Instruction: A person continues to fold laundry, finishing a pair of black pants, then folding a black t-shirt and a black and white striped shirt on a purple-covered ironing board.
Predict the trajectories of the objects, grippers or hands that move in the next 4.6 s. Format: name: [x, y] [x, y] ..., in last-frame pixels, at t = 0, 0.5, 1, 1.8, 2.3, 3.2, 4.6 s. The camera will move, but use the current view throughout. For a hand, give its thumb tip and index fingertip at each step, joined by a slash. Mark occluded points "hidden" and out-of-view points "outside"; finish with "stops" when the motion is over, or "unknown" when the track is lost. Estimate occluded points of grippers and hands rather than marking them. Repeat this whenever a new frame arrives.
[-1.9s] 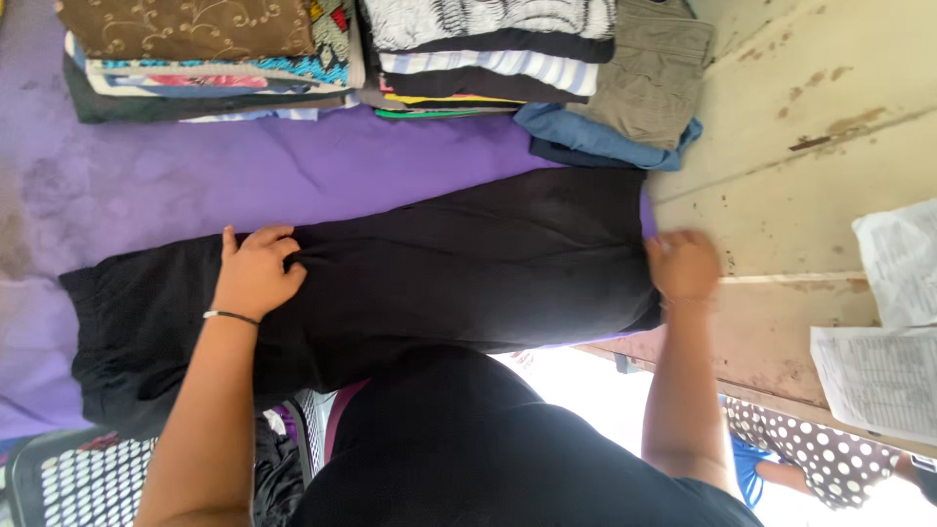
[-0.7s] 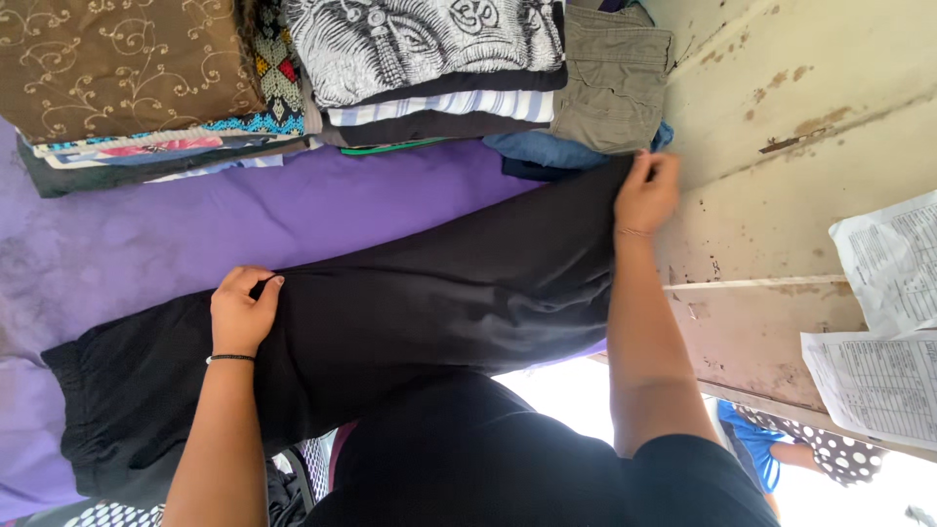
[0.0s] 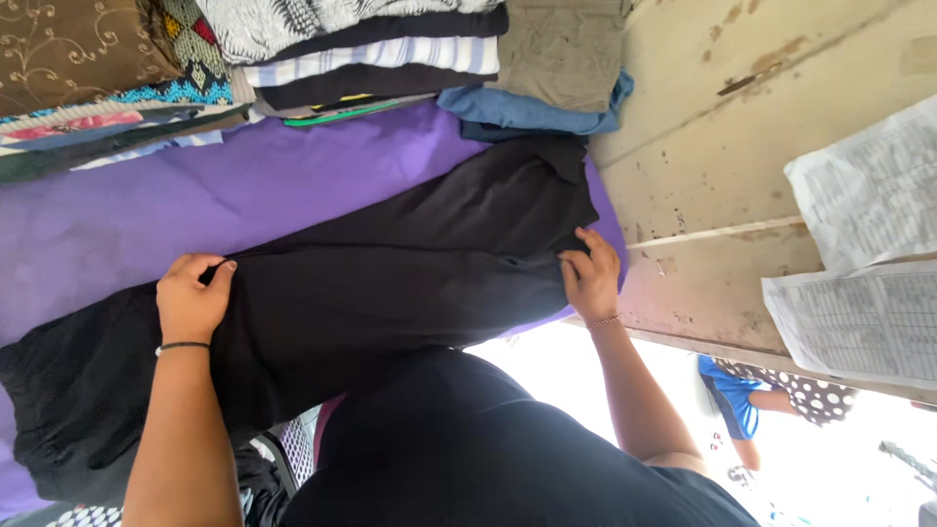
black pants: [329, 315] [327, 300] [336, 297] [349, 304] [373, 289] [276, 474] outside
left hand: [230, 263]/[226, 264] [228, 249]/[227, 249] [219, 354]/[184, 318] [105, 438]/[96, 440] [184, 395]/[101, 412] outside outside
right hand: [567, 258]/[562, 255] [600, 136]/[594, 136] [480, 277]/[469, 235] [489, 264]/[481, 254] [315, 392]/[287, 368] [284, 488]/[257, 497] [383, 461]/[365, 449]

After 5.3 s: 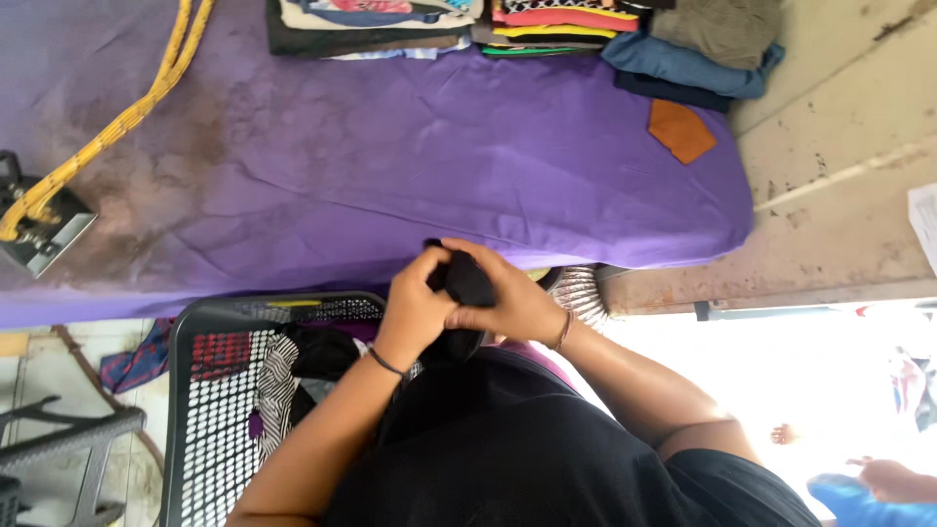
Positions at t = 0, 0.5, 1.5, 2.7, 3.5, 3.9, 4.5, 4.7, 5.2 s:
black pants: [460, 300] [469, 250] [508, 197] [494, 191] [494, 183] [497, 183] [501, 179] [504, 174] [506, 209]
left hand: [463, 287]/[462, 264] [317, 279]/[328, 231] [398, 155]/[397, 152] [475, 161]/[473, 158] [473, 148]/[478, 145] [469, 146]/[474, 142] [475, 151]/[482, 147] [480, 160]/[488, 156] [447, 167]/[446, 164]
right hand: [450, 325]/[447, 240] [617, 170]/[586, 151] [605, 88]/[574, 65] [489, 157]/[485, 154] [487, 145]/[483, 140] [501, 139]/[499, 132] [500, 146]/[498, 141] [497, 166]/[491, 151] [523, 253]/[511, 247]

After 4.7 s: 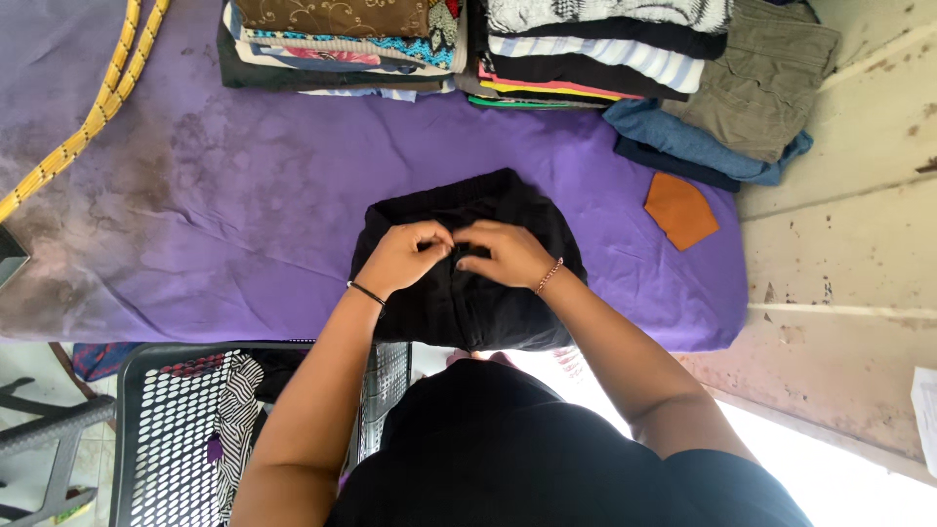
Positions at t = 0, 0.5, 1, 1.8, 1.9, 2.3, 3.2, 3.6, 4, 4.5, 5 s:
black pants: [468, 271] [468, 308] [500, 409] outside [477, 500] [422, 390] [252, 283] [497, 84] [497, 115] [453, 249] [448, 248]
left hand: [443, 250]/[453, 246] [417, 228]/[418, 221] [343, 254]/[363, 246] outside/[348, 417] [485, 494]/[465, 400] [441, 439]/[407, 458] unknown
right hand: [461, 262]/[456, 245] [461, 420]/[449, 407] [769, 524]/[757, 489] outside outside/[452, 491] [430, 413]/[442, 400] [542, 440]/[564, 422] [906, 299]/[902, 251] [787, 302]/[763, 246] [592, 326]/[567, 302] [649, 262]/[664, 232]

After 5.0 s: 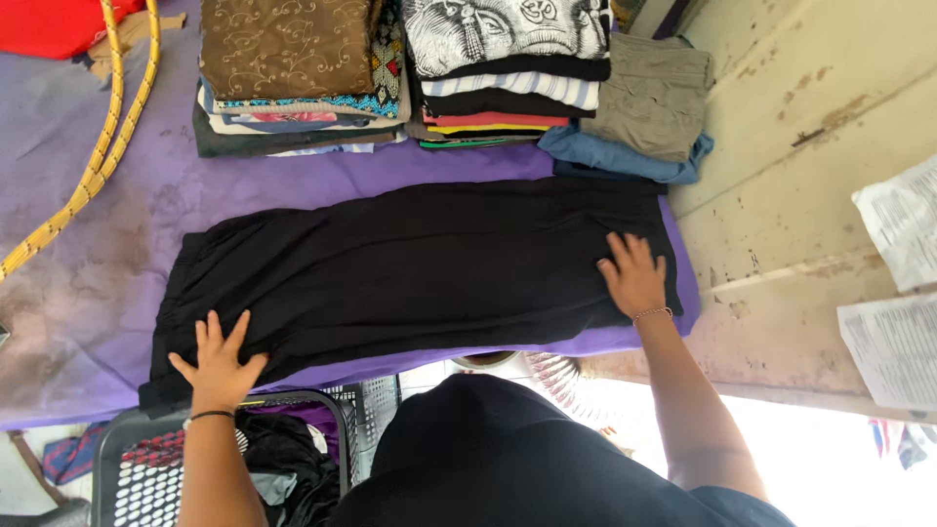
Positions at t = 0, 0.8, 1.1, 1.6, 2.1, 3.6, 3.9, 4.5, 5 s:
black pants: [417, 271] [418, 269] [411, 274] [409, 271] [407, 278] [327, 293] [326, 292] [311, 295] [371, 275]
left hand: [267, 352]/[247, 310] [324, 293]/[304, 249] [337, 372]/[349, 343] [392, 318]/[377, 280] [400, 322]/[383, 280] [277, 305]/[255, 285] [264, 316]/[241, 293] [358, 316]/[333, 282] [436, 300]/[411, 264]
right hand: [601, 262]/[608, 233] [583, 198]/[588, 175] [533, 241]/[531, 212] [642, 254]/[674, 246] [632, 264]/[663, 256] [457, 293]/[452, 266] [449, 270]/[460, 254] [430, 266]/[443, 231] [504, 224]/[496, 222]

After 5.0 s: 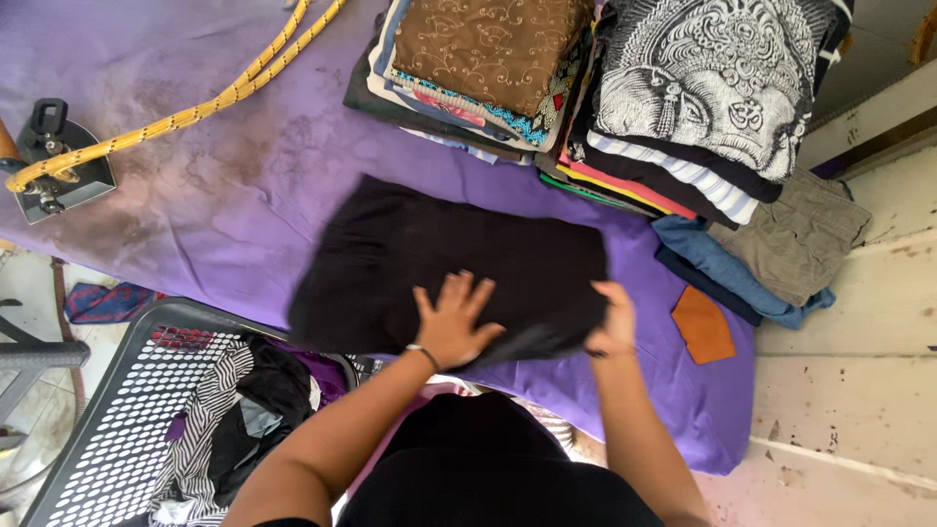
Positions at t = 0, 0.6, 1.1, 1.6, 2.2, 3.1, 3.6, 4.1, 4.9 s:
black pants: [447, 275] [466, 277] [456, 284] [438, 292] [434, 297] [538, 239] [519, 298] [521, 298] [514, 299]
left hand: [501, 329]/[491, 283] [365, 275]/[410, 275] [406, 304]/[396, 271] [375, 344]/[362, 321] [445, 356]/[451, 366] [448, 254]/[447, 225] [453, 341]/[424, 333] [435, 343]/[426, 347] [476, 323]/[429, 291]
right hand: [592, 283]/[583, 276] [439, 276]/[469, 236] [455, 378]/[447, 364] [504, 197]/[502, 195] [463, 239]/[478, 231] [661, 252]/[658, 248] [609, 350]/[626, 354] [611, 357]/[616, 372] [576, 338]/[601, 320]

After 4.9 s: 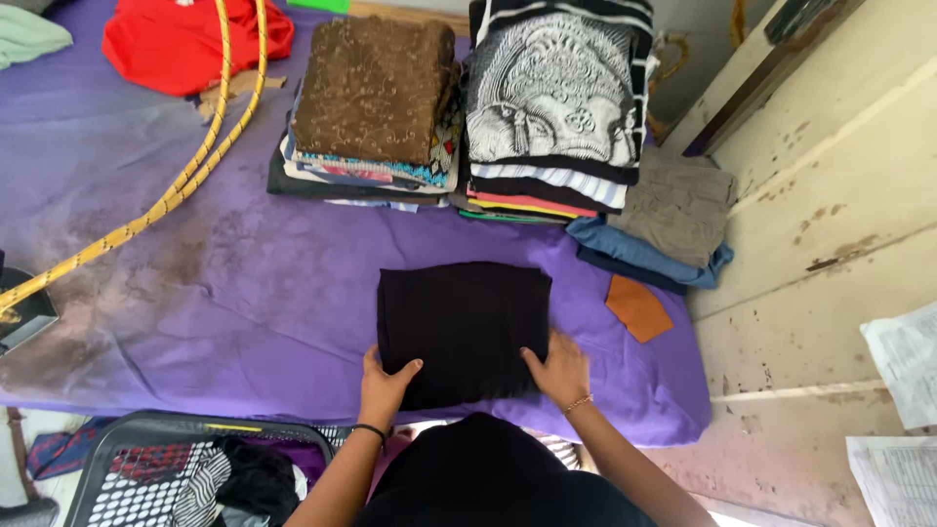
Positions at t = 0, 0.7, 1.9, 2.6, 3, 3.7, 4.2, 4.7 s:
black pants: [463, 331] [447, 352] [378, 95] [385, 112] stops
black garment with grey lining: [256, 486] [256, 486] [256, 486] [256, 486] [256, 486] [256, 486] [241, 513] [236, 513]
black and white striped shirt: [198, 486] [198, 486] [198, 486] [198, 486] [198, 486] [198, 486] [198, 486] outside
left hand: [426, 361]/[379, 343] [364, 340]/[378, 341] [431, 108]/[419, 59] [390, 196]/[383, 148] [325, 466]/[322, 451] outside outside outside
right hand: [522, 350]/[542, 328] [525, 332]/[507, 343] [447, 325]/[435, 312] [460, 332]/[454, 313] [454, 337]/[450, 310] [436, 403]/[422, 364] [476, 392]/[470, 346] [449, 400]/[451, 356]

